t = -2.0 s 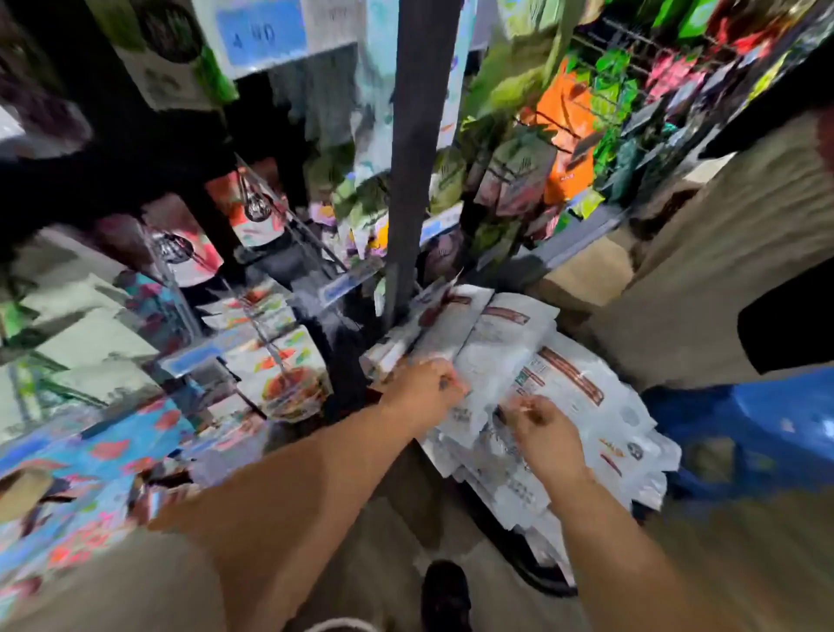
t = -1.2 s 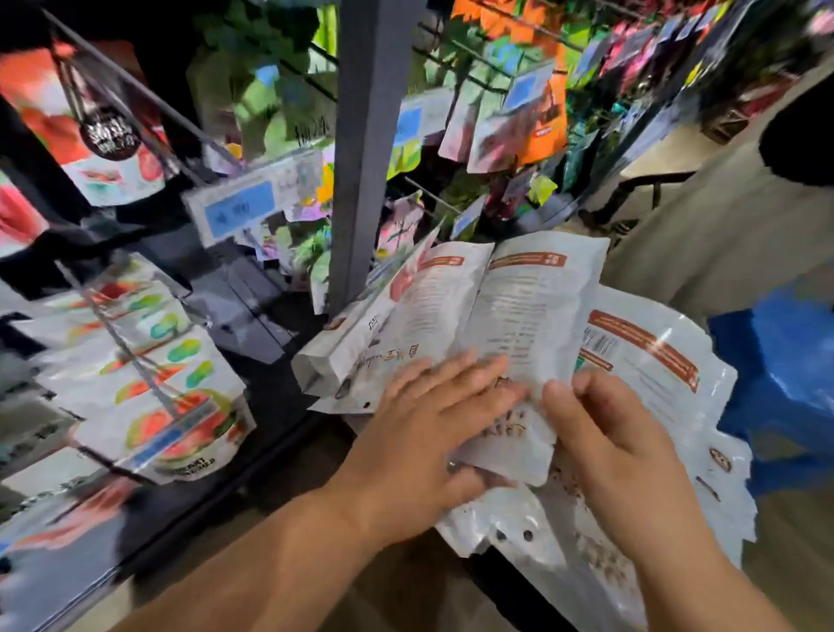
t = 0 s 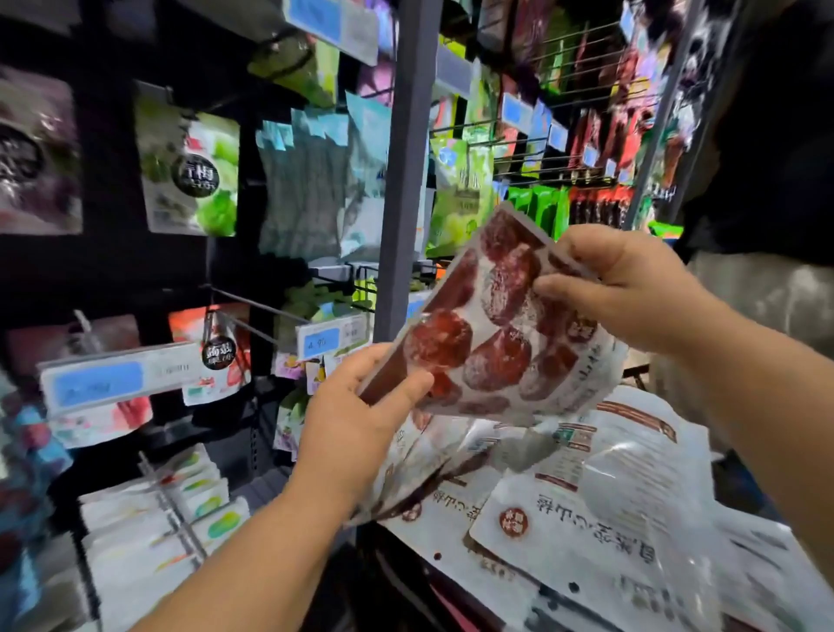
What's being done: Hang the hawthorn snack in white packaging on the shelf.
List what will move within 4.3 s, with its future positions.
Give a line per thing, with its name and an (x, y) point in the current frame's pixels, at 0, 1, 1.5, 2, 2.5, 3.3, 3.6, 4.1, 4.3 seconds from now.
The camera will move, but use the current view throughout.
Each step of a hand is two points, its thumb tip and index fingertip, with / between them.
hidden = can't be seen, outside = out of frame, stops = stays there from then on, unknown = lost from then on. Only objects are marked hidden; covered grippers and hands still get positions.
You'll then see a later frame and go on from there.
white hawthorn snack pouch: (495, 332) (271, 505) (192, 539) (219, 522) (260, 516) (288, 522) (268, 496) (176, 462) (125, 458)
white hawthorn snack pouch: (420, 456) (432, 444) (438, 439) (437, 439) (456, 424) (460, 360) (453, 355) (383, 429) (355, 426)
left hand: (436, 376)/(422, 353) outside/(266, 510) outside/(194, 559) outside/(202, 563) (236, 616)/(236, 553) (277, 606)/(262, 556) (262, 597)/(260, 520) (221, 559)/(233, 474) (175, 575)/(205, 477)
right hand: (529, 285)/(557, 292) (400, 416)/(400, 414) (440, 495)/(430, 452) (441, 467)/(439, 458) (467, 417)/(463, 419) (494, 240)/(505, 260) (476, 221)/(485, 238) (375, 264)/(390, 287) (344, 250)/(344, 268)

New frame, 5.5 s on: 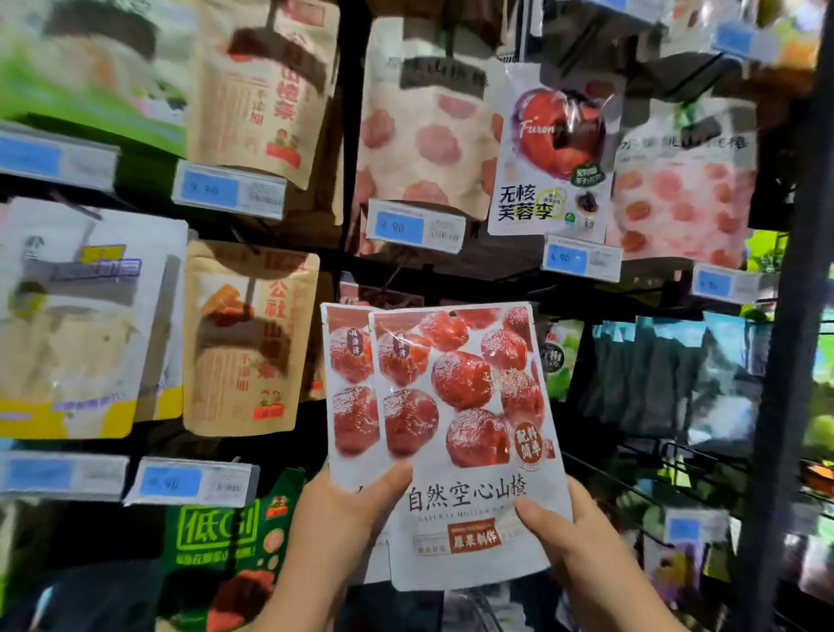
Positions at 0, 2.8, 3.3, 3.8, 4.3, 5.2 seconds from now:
white hawthorn snack pouch: (354, 430) hidden hidden (259, 387) (273, 384) (399, 365)
white hawthorn snack pouch: (467, 440) (398, 356) (391, 356) (401, 346) (401, 346) hidden
right hand: (507, 509)/(508, 471) (440, 414)/(445, 392) (422, 407)/(421, 396) (431, 406)/(460, 379) (356, 435)/(378, 397) (422, 430)/(447, 407)

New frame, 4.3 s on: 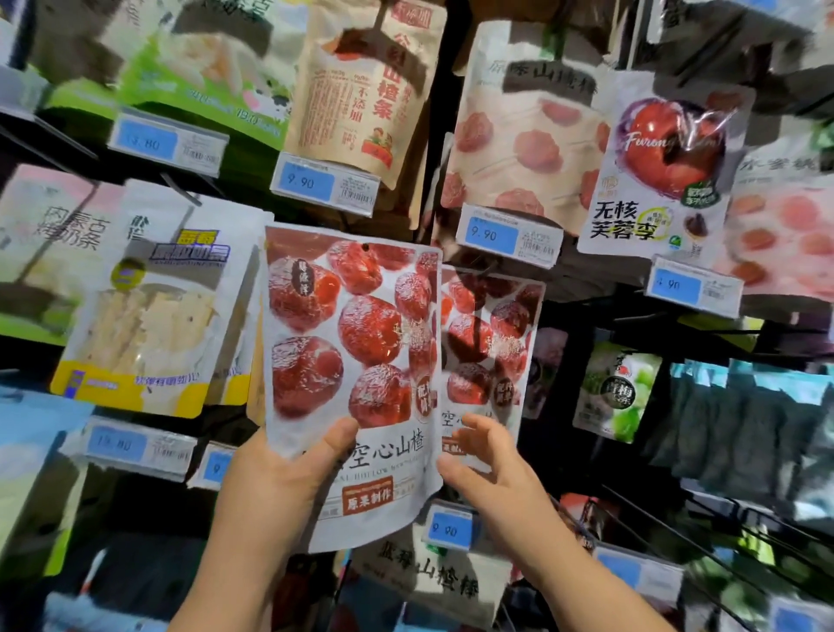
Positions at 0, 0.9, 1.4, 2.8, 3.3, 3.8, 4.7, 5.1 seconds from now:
white hawthorn snack pouch: (354, 384) (506, 377) (511, 361) (732, 500) stops
left hand: (359, 418)/(340, 383) (465, 403)/(455, 396) (465, 391)/(462, 393) (606, 500)/(583, 461) outside outside outside outside
right hand: (430, 451)/(452, 412) (507, 458)/(528, 434) (511, 438)/(533, 421) (691, 584)/(711, 589) outside outside outside outside

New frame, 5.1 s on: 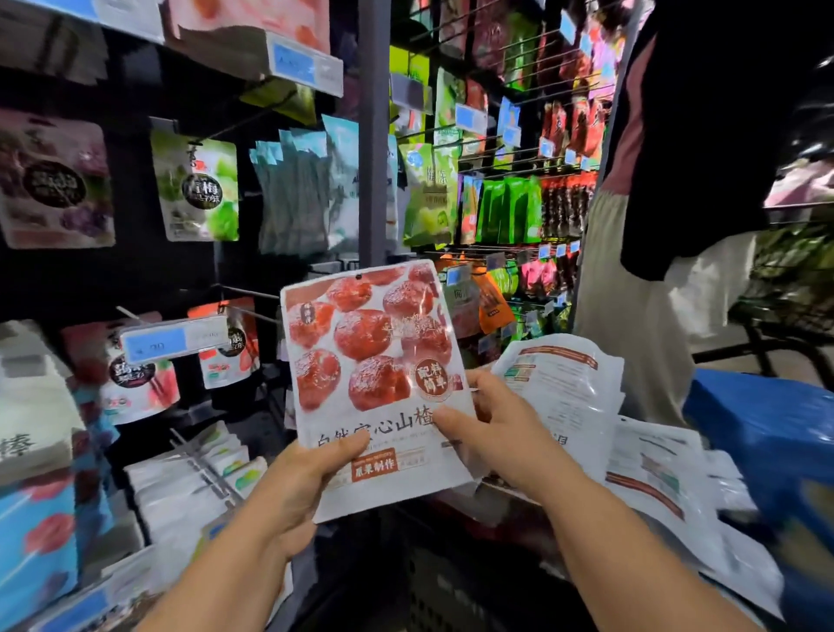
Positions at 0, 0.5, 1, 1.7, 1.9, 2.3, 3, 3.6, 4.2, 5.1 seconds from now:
white hawthorn snack pouch: (378, 384) (393, 427) (401, 425) (344, 343) (356, 325) (298, 330) outside hidden hidden hidden
white hawthorn snack pouch: (560, 397) (560, 397) (554, 421) (589, 349) (562, 346) (447, 383) (156, 344) outside outside outside
left hand: (381, 447)/(383, 429) (386, 481)/(390, 458) (394, 479)/(398, 453) (365, 397)/(360, 384) (382, 387)/(365, 361) (361, 387)/(347, 363) (38, 363)/(21, 357) outside outside unknown
right hand: (431, 409)/(441, 385) (581, 524)/(557, 472) (590, 486)/(581, 486) (682, 234)/(674, 259) (678, 197)/(666, 222) (509, 224)/(515, 259) (148, 180)/(168, 160) outside outside outside

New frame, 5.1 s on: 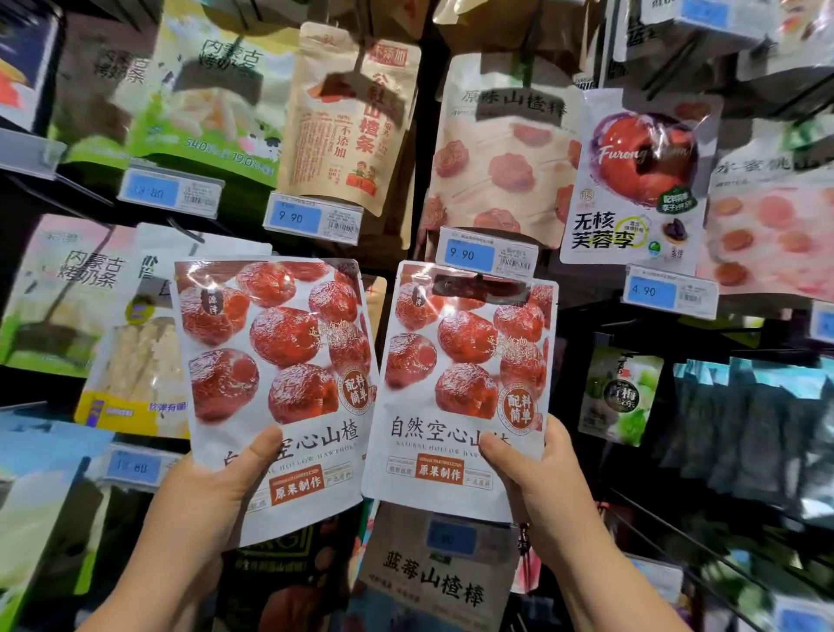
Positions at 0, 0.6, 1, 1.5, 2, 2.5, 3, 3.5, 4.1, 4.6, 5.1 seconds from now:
white hawthorn snack pouch: (280, 395) (260, 383) (374, 413) (461, 407) (466, 389) (455, 385) (452, 381) (562, 429) stops
white hawthorn snack pouch: (460, 388) (463, 388) (496, 376) hidden hidden hidden hidden hidden hidden hidden hidden
left hand: (287, 421)/(274, 409) (261, 431)/(256, 425) (372, 458)/(349, 432) (434, 441)/(432, 436) (444, 420)/(438, 418) (432, 403)/(396, 384) (428, 418)/(389, 382) outside/(683, 601) unknown
right hand: (476, 446)/(496, 412) (474, 426)/(506, 418) (467, 427)/(482, 405) (490, 449)/(531, 395) (494, 425)/(527, 377) (478, 413)/(514, 374) (493, 451)/(520, 418) outside unknown

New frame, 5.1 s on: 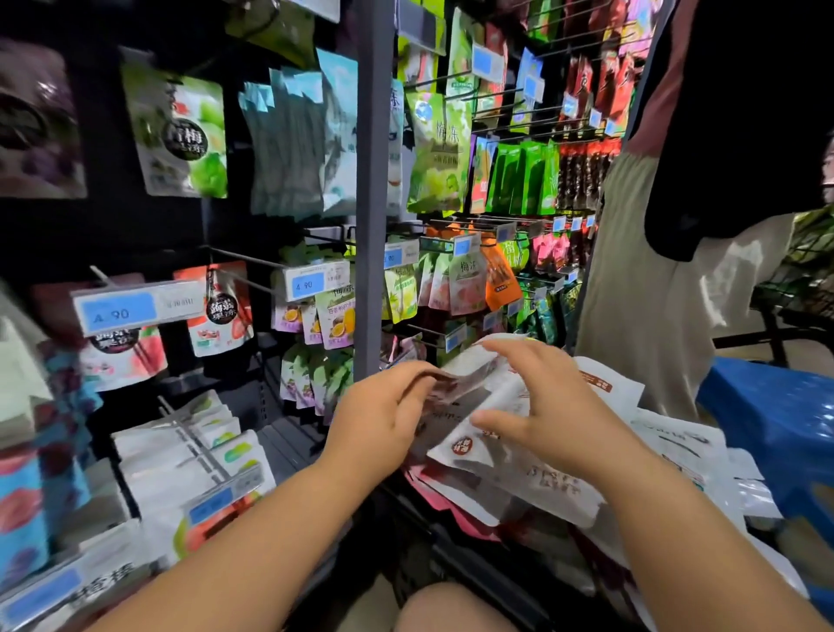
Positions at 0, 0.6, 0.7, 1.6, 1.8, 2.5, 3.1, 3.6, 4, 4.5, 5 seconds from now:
white hawthorn snack pouch: (456, 378) (389, 364) (378, 354) (359, 390) (353, 400) (356, 409) (297, 358) (294, 345) (196, 364) outside outside
white hawthorn snack pouch: (541, 443) (541, 443) (541, 443) (541, 443) (541, 443) (541, 419) (535, 342) (448, 374) (350, 400) (130, 360) outside
left hand: (429, 376)/(443, 372) (346, 255)/(356, 263) (335, 254)/(328, 232) (360, 420)/(358, 411) (349, 435)/(350, 416) (343, 449)/(349, 420) (297, 398)/(291, 367) (294, 400)/(288, 353) (251, 419)/(230, 376) outside outside
right hand: (466, 412)/(475, 336) (373, 334)/(407, 327) (380, 320)/(390, 313) (565, 496)/(540, 443) (577, 538)/(531, 465) (546, 470)/(533, 478) (590, 281)/(592, 317) (512, 222)/(503, 265) (400, 236)/(384, 272) (157, 287)/(211, 240) outside

